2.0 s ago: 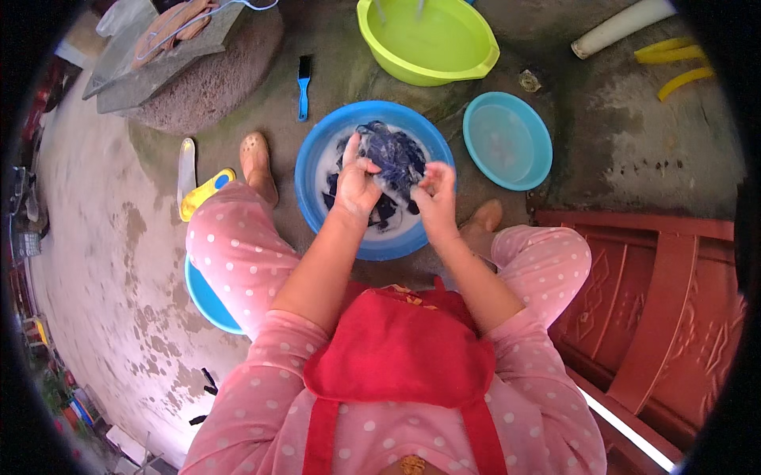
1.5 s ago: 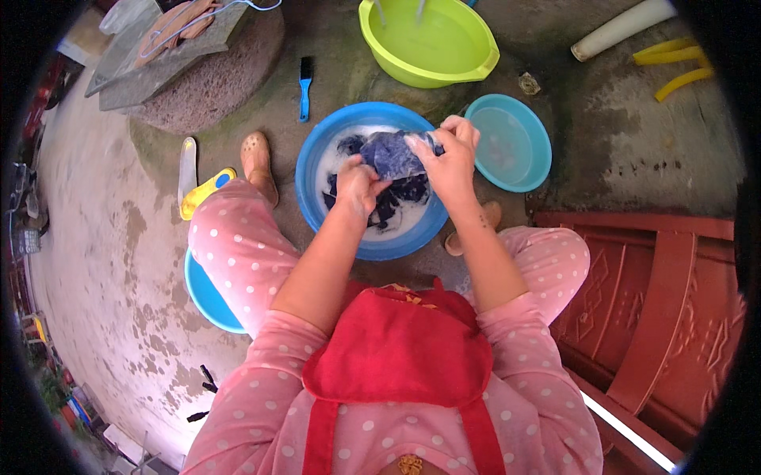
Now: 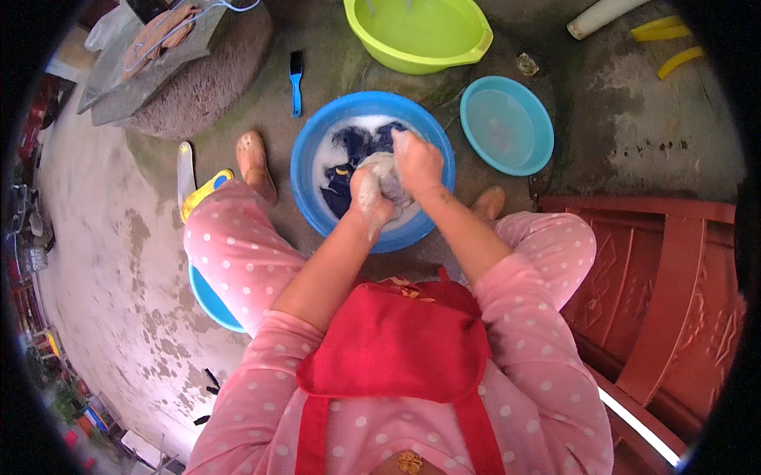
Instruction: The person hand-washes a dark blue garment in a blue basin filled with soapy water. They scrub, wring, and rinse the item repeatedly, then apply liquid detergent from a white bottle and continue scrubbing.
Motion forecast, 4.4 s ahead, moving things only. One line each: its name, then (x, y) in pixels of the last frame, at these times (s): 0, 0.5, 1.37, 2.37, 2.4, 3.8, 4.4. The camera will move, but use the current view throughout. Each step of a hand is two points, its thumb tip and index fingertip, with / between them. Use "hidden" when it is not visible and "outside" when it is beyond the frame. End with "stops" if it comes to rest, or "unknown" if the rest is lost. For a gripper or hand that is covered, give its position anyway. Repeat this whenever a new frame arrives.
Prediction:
dark blue garment: (378, 169) (402, 146) (396, 156) (383, 176) (385, 180) (387, 173) (380, 160)
left hand: (381, 163)/(389, 157) (377, 149)/(391, 135) (357, 139)/(370, 133) (387, 152)/(394, 136) (396, 159)/(406, 143) (386, 169)/(393, 156) (359, 148)/(397, 150)
right hand: (393, 139)/(397, 144) (427, 89)/(421, 108) (444, 114)/(447, 108) (395, 169)/(406, 129) (386, 170)/(397, 130) (402, 154)/(408, 153) (382, 166)/(393, 163)

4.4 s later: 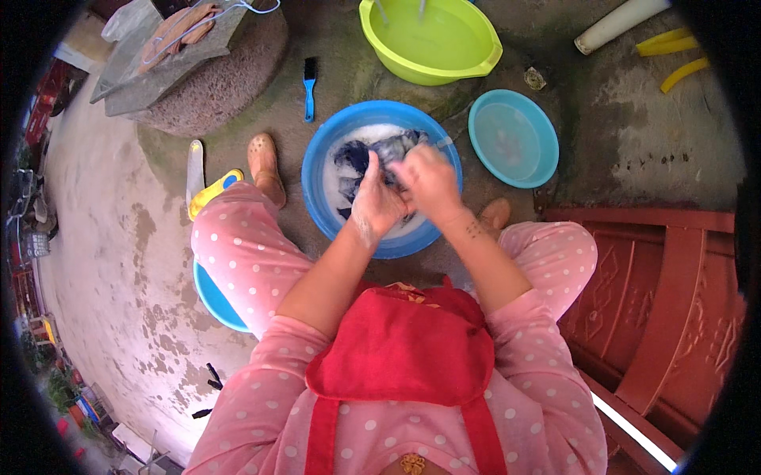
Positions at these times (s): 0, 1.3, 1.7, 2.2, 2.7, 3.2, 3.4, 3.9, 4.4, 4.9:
dark blue garment: (392, 166) (398, 160) (382, 162) (397, 162) (385, 166) (399, 175) (397, 175) (398, 163) (372, 185) (389, 161)
left hand: (371, 153)/(409, 157) (376, 160)/(407, 185) (391, 162)/(418, 163) (379, 162)/(390, 161) (406, 168)/(421, 163) (397, 150)/(403, 152) (387, 151)/(390, 153) (383, 169)/(382, 174) (390, 182)/(394, 185) (374, 155)/(408, 161)
right hand: (394, 172)/(405, 170) (412, 150)/(427, 144) (405, 164)/(407, 147) (374, 187)/(380, 163) (413, 153)/(423, 145) (446, 137)/(424, 128) (433, 150)/(418, 138) (426, 183)/(434, 172) (408, 202)/(409, 195) (396, 185)/(398, 174)

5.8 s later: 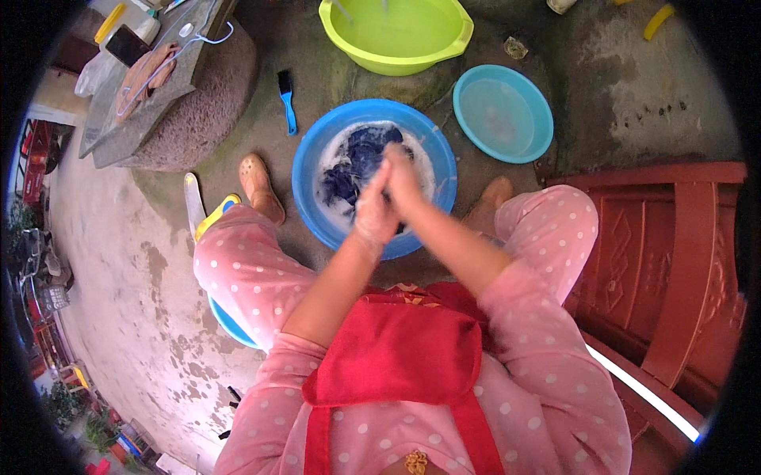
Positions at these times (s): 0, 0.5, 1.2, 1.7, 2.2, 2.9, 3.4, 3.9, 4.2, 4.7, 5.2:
dark blue garment: (363, 166) (358, 165) (359, 170) (385, 181) (380, 158) (422, 162) (415, 162) (392, 166) (398, 156) (382, 154) (396, 168)
left hand: (383, 161)/(390, 151) (371, 166)/(383, 159) (376, 150)/(401, 140) (384, 153)/(382, 158) (341, 139)/(356, 133) (386, 174)/(361, 171) (378, 147)/(384, 150) (356, 141)/(358, 142) (344, 138)/(347, 142) (359, 153)/(356, 119) (380, 167)/(360, 121)
right hand: (390, 143)/(386, 146) (373, 153)/(378, 149) (384, 138)/(408, 113) (415, 126)/(396, 133) (422, 154)/(421, 134) (460, 113)/(447, 108) (453, 124)/(459, 100) (412, 149)/(408, 154) (448, 129)/(438, 127) (393, 181)/(411, 131) (427, 135)/(420, 115)

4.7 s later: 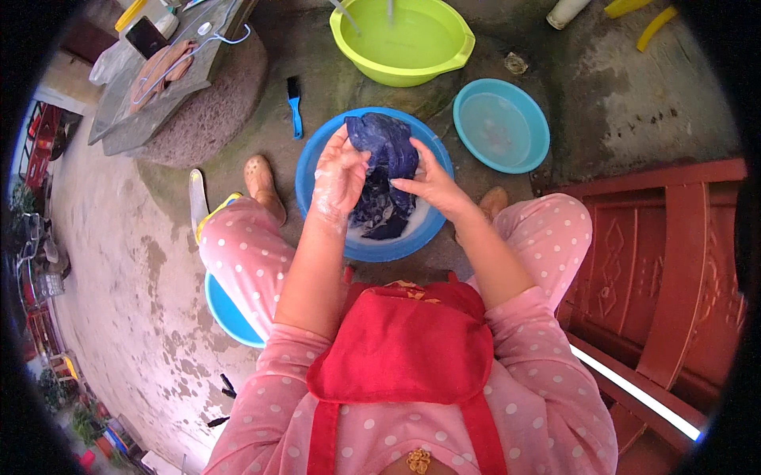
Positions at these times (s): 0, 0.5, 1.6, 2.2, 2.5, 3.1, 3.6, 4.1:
dark blue garment: (385, 157) (398, 170) (395, 170) (391, 194) (401, 179) (391, 224) (390, 173) (383, 189)
left hand: (364, 153)/(363, 122) (383, 168)/(366, 126) (346, 167)/(387, 167) (379, 180)/(393, 176) (389, 166)/(380, 163) (388, 204)/(383, 208) (367, 154)/(361, 166) (365, 167)/(383, 163)
right hand: (394, 183)/(414, 138) (428, 139)/(422, 120) (362, 207)/(368, 194) (392, 160)/(399, 168) (419, 155)/(428, 154) (402, 208)/(413, 206) (389, 149)/(397, 142) (375, 166)/(384, 175)

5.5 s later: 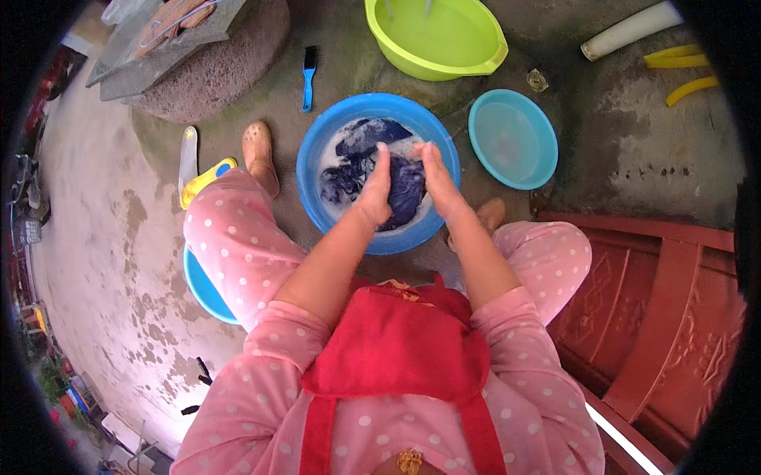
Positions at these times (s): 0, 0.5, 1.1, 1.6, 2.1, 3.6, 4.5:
dark blue garment: (404, 185) (402, 169) (381, 158) (370, 158) (402, 170) (401, 171) (378, 181)
left hand: (384, 147)/(415, 162) (377, 159)/(405, 184) (395, 153)/(405, 152) (387, 137)/(412, 139) (402, 139)/(404, 147) (361, 154)/(382, 155) (368, 168)/(387, 164)
right hand: (426, 145)/(414, 148) (408, 151)/(420, 149) (389, 157)/(408, 138) (404, 140)/(416, 127) (466, 131)/(431, 123) (418, 134)/(442, 131) (371, 182)/(379, 175)

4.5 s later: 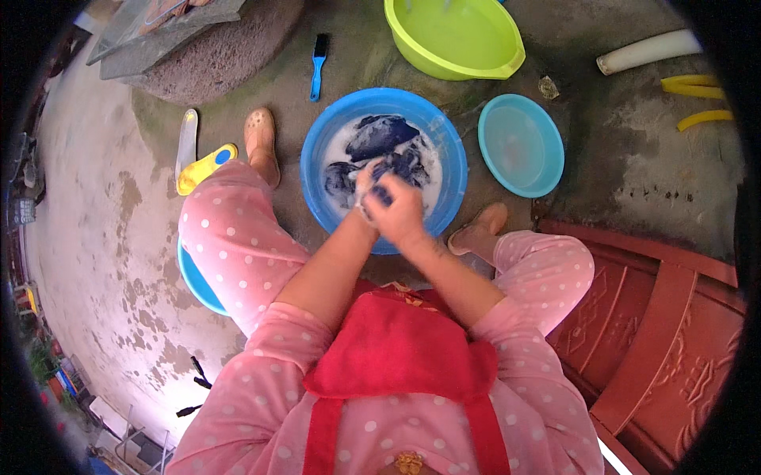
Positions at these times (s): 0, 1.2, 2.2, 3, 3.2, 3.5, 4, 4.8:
dark blue garment: (386, 180) (428, 152) (427, 177) (419, 176) (419, 181) (436, 189) (438, 171) (430, 167)
left hand: (377, 166)/(397, 164) (367, 145)/(361, 142) (405, 144)/(433, 151) (384, 131)/(415, 132) (392, 148)/(428, 151) (418, 157)/(444, 172) (437, 173)/(423, 178) (411, 160)/(395, 139)
right hand: (379, 181)/(388, 174) (500, 142)/(497, 146) (480, 140)/(488, 130) (461, 155)/(456, 164) (442, 155)/(432, 157) (482, 135)/(453, 133) (467, 161)/(458, 129) (483, 161)/(475, 148)

